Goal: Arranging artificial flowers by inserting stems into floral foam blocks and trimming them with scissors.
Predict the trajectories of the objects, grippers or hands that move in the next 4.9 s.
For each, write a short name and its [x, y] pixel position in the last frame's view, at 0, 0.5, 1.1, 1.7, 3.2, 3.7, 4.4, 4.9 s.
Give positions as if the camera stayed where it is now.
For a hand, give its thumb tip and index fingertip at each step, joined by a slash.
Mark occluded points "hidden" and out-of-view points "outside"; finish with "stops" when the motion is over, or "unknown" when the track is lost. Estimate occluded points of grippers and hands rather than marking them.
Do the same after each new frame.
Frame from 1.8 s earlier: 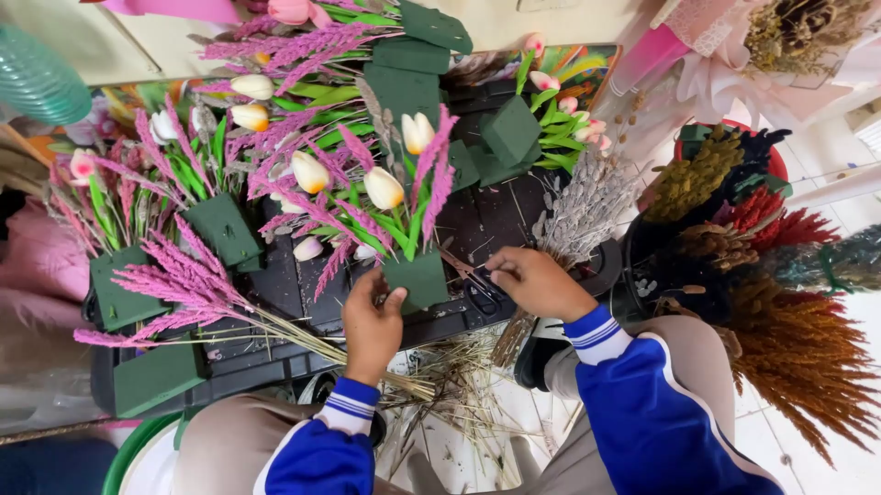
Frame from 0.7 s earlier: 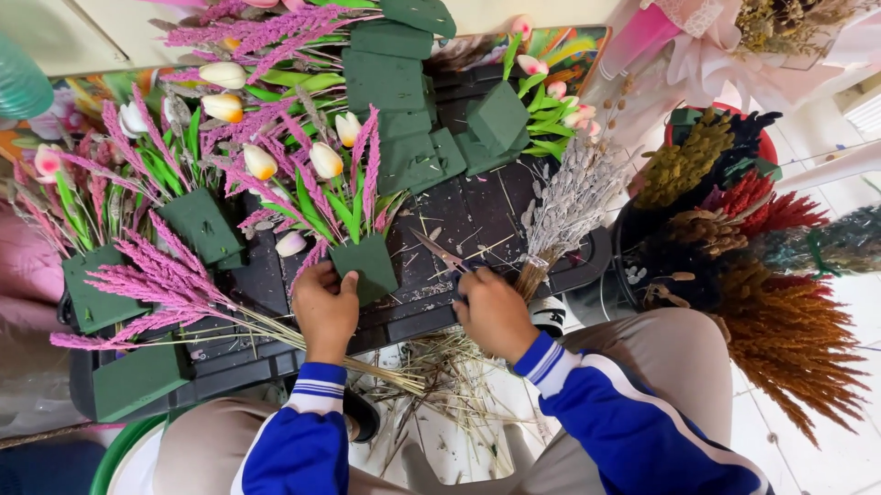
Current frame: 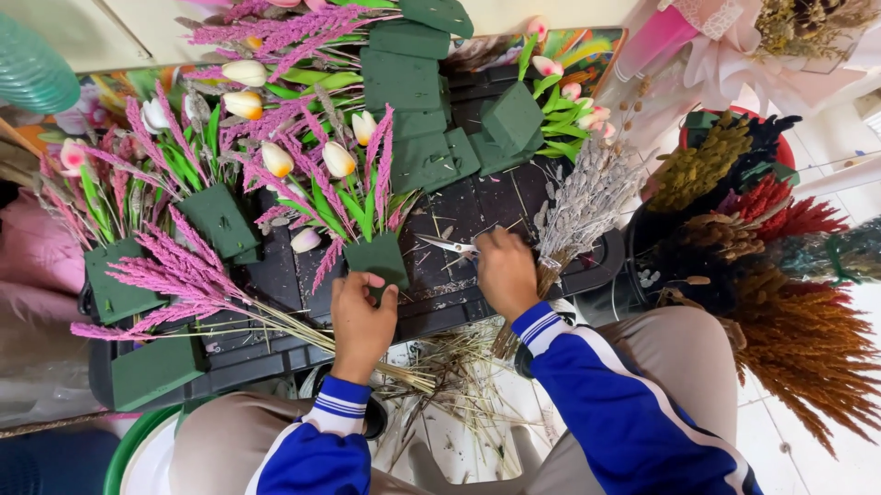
left hand: [388, 288]/[378, 288] [391, 288]/[381, 288] [407, 293]/[400, 288] [398, 285]/[390, 280] [413, 294]/[406, 288] [423, 282]/[426, 269] [412, 282]/[414, 281] [413, 278]/[405, 269]
right hand: [483, 254]/[478, 248] [444, 264]/[447, 269] [460, 311]/[460, 308] [504, 297]/[499, 296] [500, 228]/[497, 227] [456, 285]/[449, 290] [479, 260]/[476, 258] [451, 271]/[454, 269]

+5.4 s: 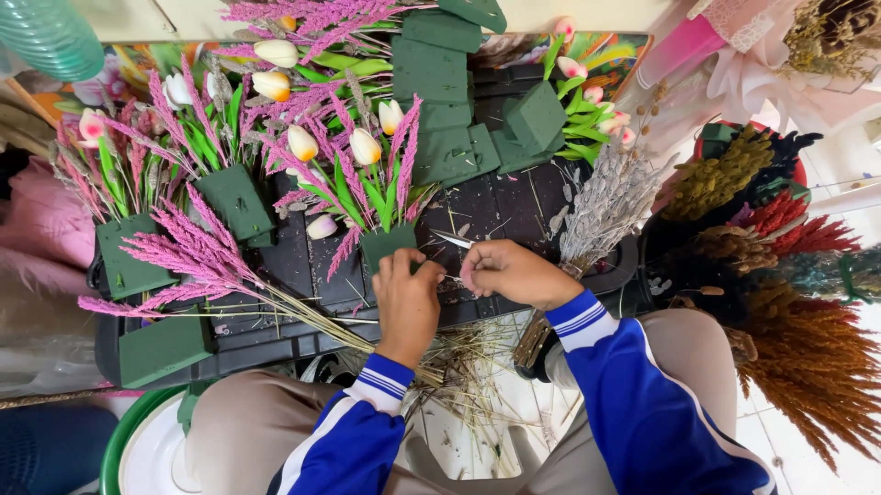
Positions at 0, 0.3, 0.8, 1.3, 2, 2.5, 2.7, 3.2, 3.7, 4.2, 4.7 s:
green foam block with white tulips and pink sprigs: [388, 241] [388, 241] [388, 243] [393, 243] [430, 251] stops
small grey dried sprig: [457, 279] [459, 238] [494, 216] [494, 220] [497, 213] [494, 210] [496, 211] [502, 211] [494, 220] [491, 220] [480, 218]
left hand: [437, 277]/[438, 276] [439, 268]/[446, 276] [399, 269]/[357, 263] [388, 266]/[372, 260] [421, 276]/[402, 260] [428, 278]/[413, 263] [425, 278]/[413, 261] [425, 277]/[413, 261] [424, 278]/[413, 259] [435, 278]/[424, 260] [427, 275]/[417, 258]
right hand: [471, 276]/[463, 281] [453, 270]/[446, 263] [482, 236]/[479, 236] [480, 231]/[478, 231] [482, 226]/[482, 227] [482, 227]/[481, 229] [483, 227]/[479, 229] [489, 227]/[486, 230] [477, 238]/[479, 240] [477, 242]/[478, 246] [475, 247]/[478, 239]

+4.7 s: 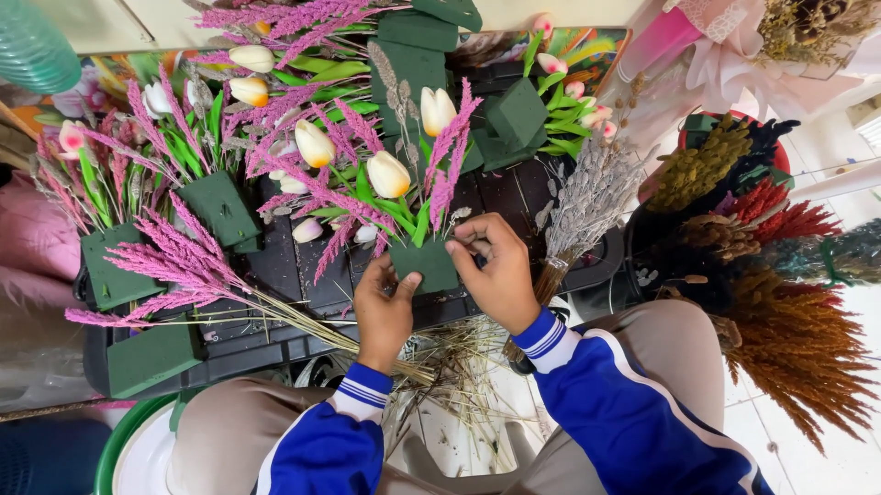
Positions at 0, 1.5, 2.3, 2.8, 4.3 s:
green foam block with white tulips and pink sprigs: [421, 253] [352, 223] [435, 248] [444, 251] [444, 250]
small grey dried sprig: hidden [439, 238] [482, 199] [500, 203] [494, 199]
left hand: [413, 274]/[403, 257] [344, 251]/[325, 236] [435, 270]/[419, 256] stops
right hand: [456, 243]/[459, 235] [446, 266]/[440, 253] [456, 234]/[455, 236] [444, 240]/[444, 240] [441, 251]/[448, 255]

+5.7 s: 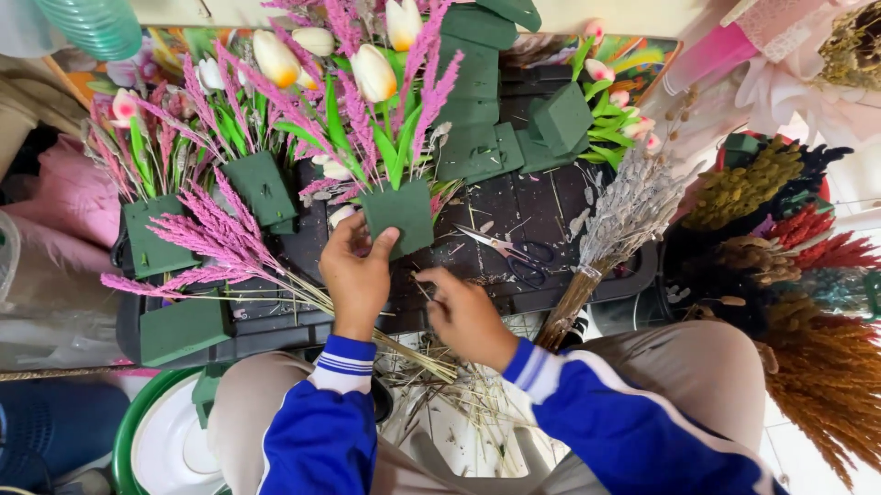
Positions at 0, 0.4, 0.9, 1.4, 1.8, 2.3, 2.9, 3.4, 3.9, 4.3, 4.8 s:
green foam block with white tulips and pink sprigs: [395, 203] [440, 222] [505, 248] [495, 236] [500, 243] [476, 240] [468, 239] stops
dark-handled scissors: [505, 249] [505, 249] [505, 249] [505, 249] [505, 249] [505, 249] [505, 249] [514, 251] [525, 245] [541, 286] [519, 299]
small grey dried sprig: [423, 287] [501, 279] [543, 241] [564, 224] [556, 218] [555, 223] [506, 259] [454, 253] [458, 234] [470, 240] [467, 241]
left hand: [393, 229]/[371, 216] [435, 248]/[417, 231] [499, 271]/[485, 252] [497, 262]/[478, 248] [502, 269]/[483, 254] [475, 266]/[458, 257] [501, 289]/[498, 278] [474, 248]/[472, 245] [472, 243]/[469, 239] [486, 242]/[485, 239] [493, 245]/[490, 248]
right hand: [431, 310]/[415, 283] [497, 283]/[485, 264] [543, 232]/[542, 234] [547, 236]/[550, 241] [535, 226]/[537, 234] [545, 230]/[546, 233] [501, 270]/[497, 273] [526, 277]/[536, 249] [539, 263]/[536, 241] [532, 316]/[541, 301] [511, 316]/[511, 316]

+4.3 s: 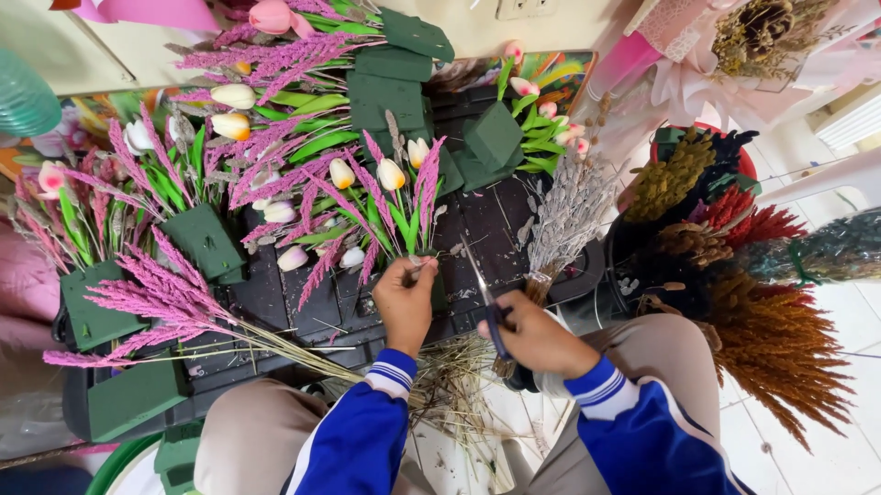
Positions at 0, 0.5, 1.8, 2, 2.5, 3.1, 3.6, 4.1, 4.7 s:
green foam block with white tulips and pink sprigs: [413, 261] [413, 261] [413, 261] [413, 261] [413, 261] [413, 261] [419, 266] [432, 267] [435, 269]
dark-handled scissors: [487, 298] [469, 311] [477, 308] [475, 310] [480, 274] [475, 251] stops
small grey dried sprig: [416, 263] [414, 265] [416, 265] [417, 267] [410, 274] [452, 271] [462, 241] stops
left hand: [432, 262]/[430, 260] [439, 265]/[437, 267] [442, 266]/[441, 270] [441, 268]/[441, 272] [421, 274]/[419, 271] [437, 298]/[439, 292] [411, 281]/[394, 278] [428, 284]/[419, 280] [432, 285]/[421, 282]
right hand: [481, 329]/[491, 313] [461, 332]/[463, 332] [463, 334]/[469, 339] [458, 331]/[465, 340] [480, 297]/[491, 285] [444, 290]/[439, 290] [450, 252]/[448, 252] [443, 245]/[440, 245] [448, 246]/[450, 253]

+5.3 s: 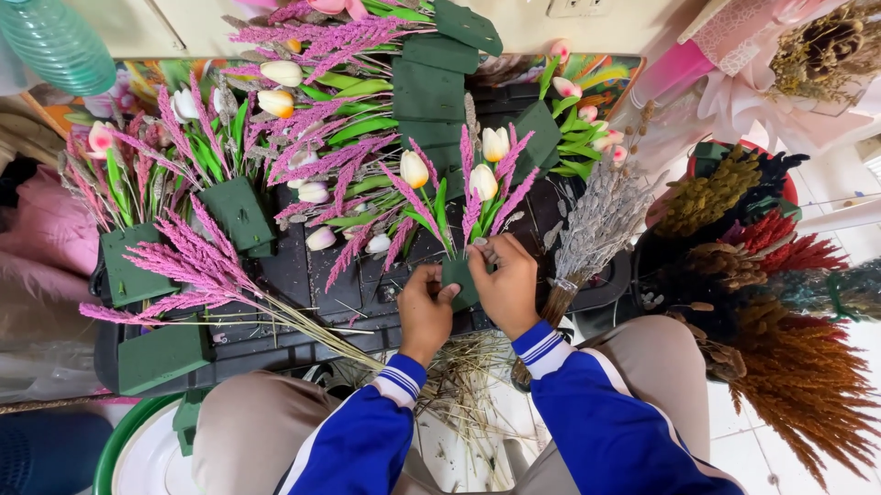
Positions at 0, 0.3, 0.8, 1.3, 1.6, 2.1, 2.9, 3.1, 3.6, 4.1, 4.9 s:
green foam block with white tulips and pink sprigs: [461, 264] [461, 264] [458, 266] [436, 252] [433, 257] [461, 269] [422, 255] stops
left hand: [454, 282]/[446, 277] [455, 285]/[445, 280] [449, 281]/[443, 275] [415, 268]/[410, 256] [411, 273]/[405, 260] [439, 282]/[435, 269] [406, 273]/[398, 264] [398, 269]/[389, 262] [418, 286]/[412, 276] [441, 296]/[441, 288] [528, 342]/[516, 317]
right hand: [472, 247]/[478, 253] [472, 253]/[477, 257] [462, 262]/[470, 262] [495, 267]/[491, 266] [499, 276]/[496, 274] [501, 255]/[496, 254] [490, 279]/[494, 270] [516, 275]/[519, 271] [569, 286]/[582, 301] [575, 280]/[593, 292] [560, 277]/[566, 274]

